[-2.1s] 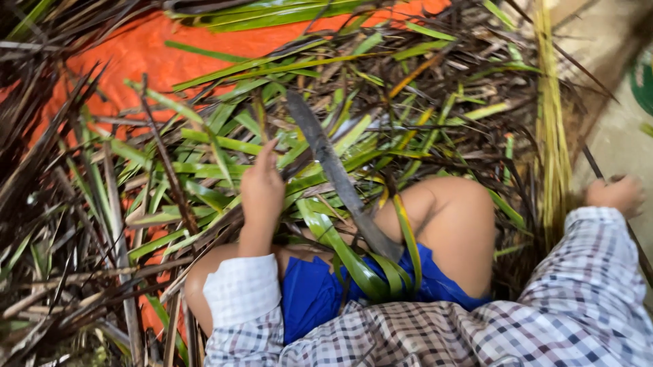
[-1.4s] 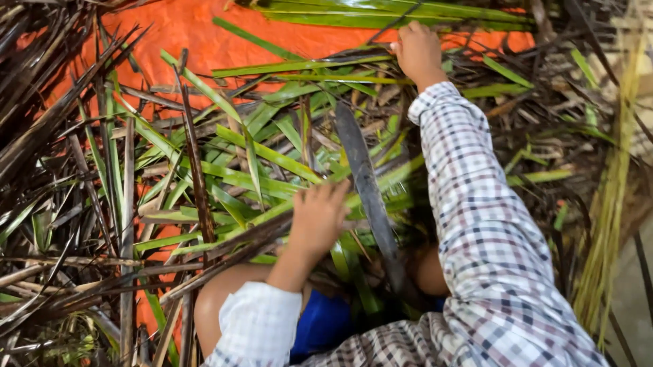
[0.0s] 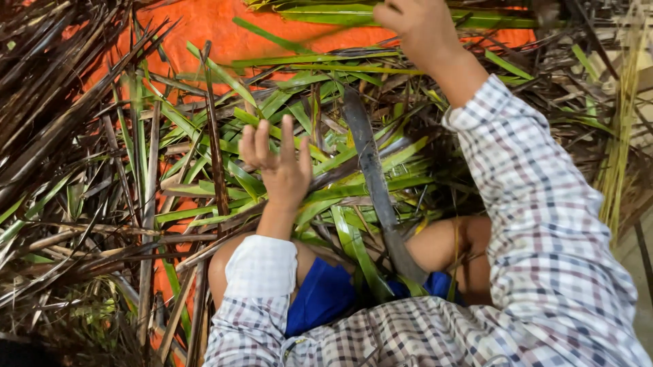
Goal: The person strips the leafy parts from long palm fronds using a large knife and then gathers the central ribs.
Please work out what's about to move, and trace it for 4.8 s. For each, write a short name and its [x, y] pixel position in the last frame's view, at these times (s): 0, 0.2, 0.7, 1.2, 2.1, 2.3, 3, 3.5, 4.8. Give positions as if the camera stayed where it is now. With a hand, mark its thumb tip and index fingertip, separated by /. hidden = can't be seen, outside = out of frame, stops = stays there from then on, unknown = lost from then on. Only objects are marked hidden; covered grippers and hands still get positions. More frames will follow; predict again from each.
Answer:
large dark machete: [375, 186] [375, 186] [375, 186] [372, 178] [374, 146] [338, 171] [345, 163] stops
long green palm leaflet with central rib: [383, 15] [396, 61] [390, 81] [328, 94] [332, 110] [388, 93] [419, 99] [391, 92] [423, 112]
left hand: [305, 133]/[289, 120] [330, 157]/[311, 119] [317, 155]/[317, 152] [301, 150]/[318, 151] [316, 154]/[322, 147] [335, 168]/[341, 161] [357, 180]/[345, 163] [346, 178]/[339, 168] [347, 183]/[347, 195]
right hand: [388, 13]/[386, 26] [426, 30]/[410, 42] [453, 132]/[460, 128] [369, 183]/[391, 163] [395, 184]/[391, 173] [365, 204]/[362, 170] [372, 199]/[376, 159] [376, 211]/[376, 161] [374, 202]/[366, 168]

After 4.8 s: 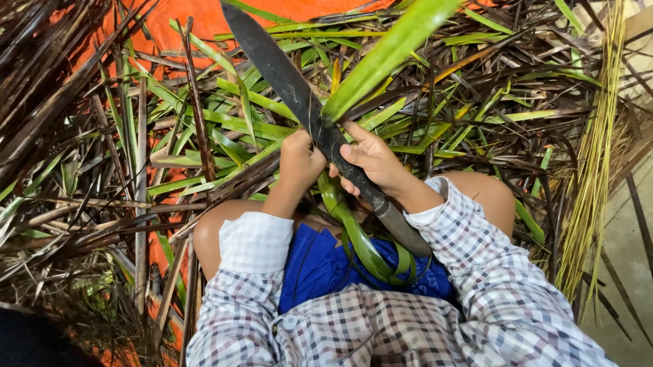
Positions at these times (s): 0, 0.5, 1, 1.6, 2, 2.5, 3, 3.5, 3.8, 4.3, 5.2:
large dark machete: [321, 128] [320, 138] [320, 134] [393, 88] [445, 63] [490, 53] [524, 58] [348, 112] [323, 135] [348, 123] [376, 109]
long green palm leaflet with central rib: [388, 56] [360, 53] [373, 36] [381, 86] [331, 95] [341, 71] [353, 39] outside [513, 49] [527, 62] [485, 61]
left hand: [320, 136]/[320, 148] [316, 130]/[327, 128] [314, 139]/[324, 134] [267, 195]/[275, 183] [141, 184]/[175, 172] unknown
right hand: [343, 147]/[335, 117] [336, 154]/[329, 120] [339, 150]/[340, 109] [397, 88]/[397, 65] [449, 63]/[463, 46] [490, 57]/[503, 36] [530, 58]/[560, 37] [376, 153]/[364, 137] [360, 171]/[343, 166] [372, 152]/[357, 148] [392, 138]/[381, 92]

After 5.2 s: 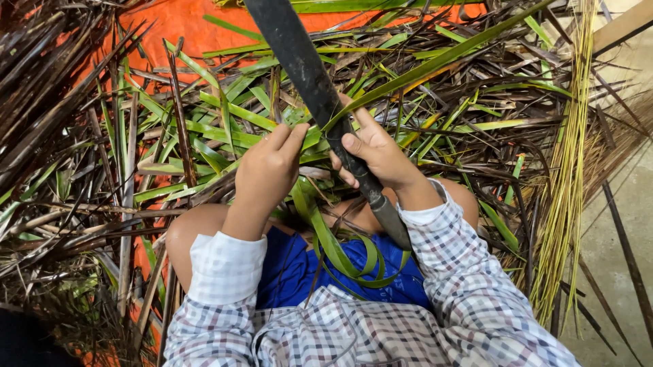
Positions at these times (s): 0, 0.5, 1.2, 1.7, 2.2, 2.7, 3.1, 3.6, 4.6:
large dark machete: [329, 112] [408, 90] [301, 133] [317, 122] [341, 107] [370, 96] [382, 90] [401, 79] [413, 77]
long green palm leaflet with central rib: [428, 67] [391, 84] [374, 72] [378, 74] [369, 77] [347, 97] [338, 107] [297, 120] [205, 150]
left hand: [291, 144]/[303, 129] [265, 150]/[277, 132] [269, 144]/[276, 125] [272, 150]/[281, 129] [260, 159]/[268, 140] [232, 174]/[247, 155] [204, 183]/[217, 163] [166, 193]/[155, 174] [58, 254]/[41, 230]
right hand: [343, 138]/[334, 96] [411, 90]/[400, 67] [323, 162]/[315, 116] [332, 148]/[327, 103] [349, 128]/[342, 93] [377, 106]/[374, 76] [385, 101]/[387, 70] [402, 89]/[409, 61] [411, 83]/[424, 56]

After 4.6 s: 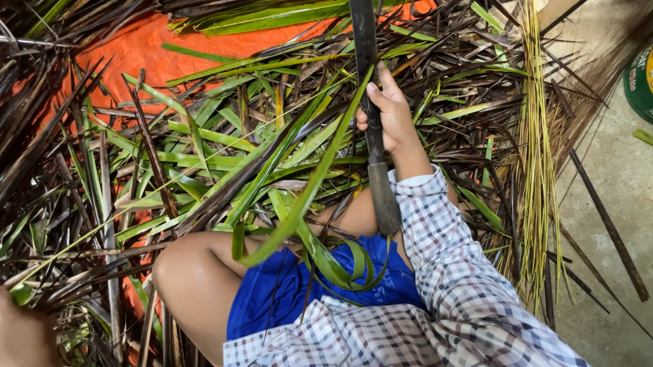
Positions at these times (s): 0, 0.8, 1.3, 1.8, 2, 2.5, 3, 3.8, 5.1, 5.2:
large dark machete: [368, 80] [390, 76] [301, 116] [247, 162] [247, 162] [258, 151] [285, 132] [310, 113] [315, 111] [318, 108]
long green palm leaflet with central rib: [179, 178] hidden hidden [296, 84] [309, 83] [302, 84] [314, 96] [300, 121] [308, 104] [309, 102]
left hand: [37, 309]/[16, 287] [16, 290]/[38, 284] [227, 176]/[233, 162] [255, 176]/[264, 167] [260, 175]/[270, 168] [262, 178]/[268, 163] [254, 190]/[257, 174] [220, 220]/[226, 209] [203, 227]/[205, 204] [202, 226]/[202, 201]
right hand: [366, 86]/[376, 58] [388, 76]/[404, 53] [316, 151]/[315, 113] [279, 194]/[263, 138] [279, 194]/[257, 143] [284, 179]/[265, 132] [300, 152]/[286, 109] [319, 131]/[312, 87] [322, 134]/[315, 89] [325, 132]/[320, 86]

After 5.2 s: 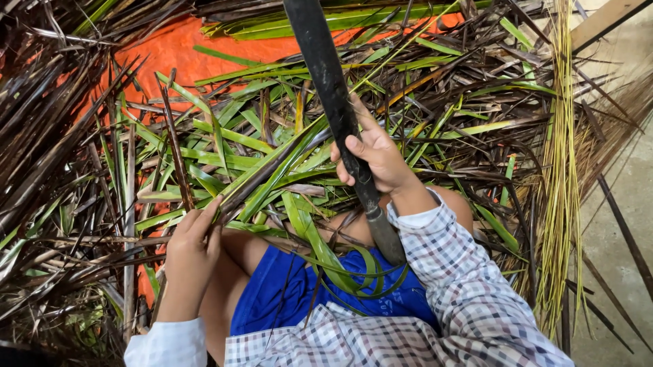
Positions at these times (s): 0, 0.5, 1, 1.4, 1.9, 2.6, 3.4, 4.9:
large dark machete: [341, 116] [323, 125] [324, 120] [331, 121] [329, 123] [346, 116] [348, 115] [358, 113]
long green palm leaflet with central rib: [332, 110] [355, 87] [348, 95] [349, 95] [346, 97] [328, 126] [311, 142] [261, 170]
left hand: [219, 223]/[221, 199] [279, 164]/[282, 155] [267, 170]/[274, 164] [261, 176]/[268, 170] [266, 181]/[273, 175] [255, 202]/[260, 199] [229, 219]/[233, 215] [163, 264]/[165, 255]
right hand: [346, 140]/[344, 95] [334, 157]/[333, 101] [337, 157]/[334, 103] [342, 156]/[337, 102] [344, 164]/[338, 106] [356, 150]/[357, 95] [357, 147]/[359, 93] [364, 139]/[370, 86]

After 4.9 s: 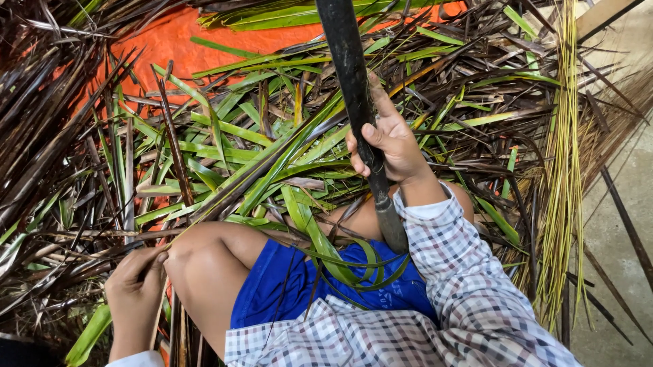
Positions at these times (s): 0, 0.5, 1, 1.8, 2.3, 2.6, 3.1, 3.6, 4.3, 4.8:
large dark machete: [358, 104] [363, 105] [292, 139] [303, 129] [315, 124] [307, 129] [374, 98] [397, 81] [303, 126] [290, 142]
long green palm leaflet with central rib: [260, 163] [248, 175] [296, 139] [294, 144] [287, 154] [284, 155] [253, 170] [75, 159] [146, 273] [247, 246]
left hand: [163, 257]/[165, 248] [148, 264]/[150, 254] [214, 214]/[216, 210] [203, 230]/[208, 224] [186, 245]/[194, 236] [184, 249]/[189, 241] [153, 269]/[156, 258] [93, 244]/[90, 232] [208, 167]/[207, 167] [311, 208]/[307, 188]
right hand: [364, 130]/[370, 76] [365, 128]/[379, 69] [318, 178]/[304, 130] [327, 173]/[315, 115] [337, 165]/[328, 106] [330, 167]/[326, 106] [375, 128]/[388, 66] [390, 91]/[425, 56] [318, 161]/[306, 138] [302, 161]/[294, 134]

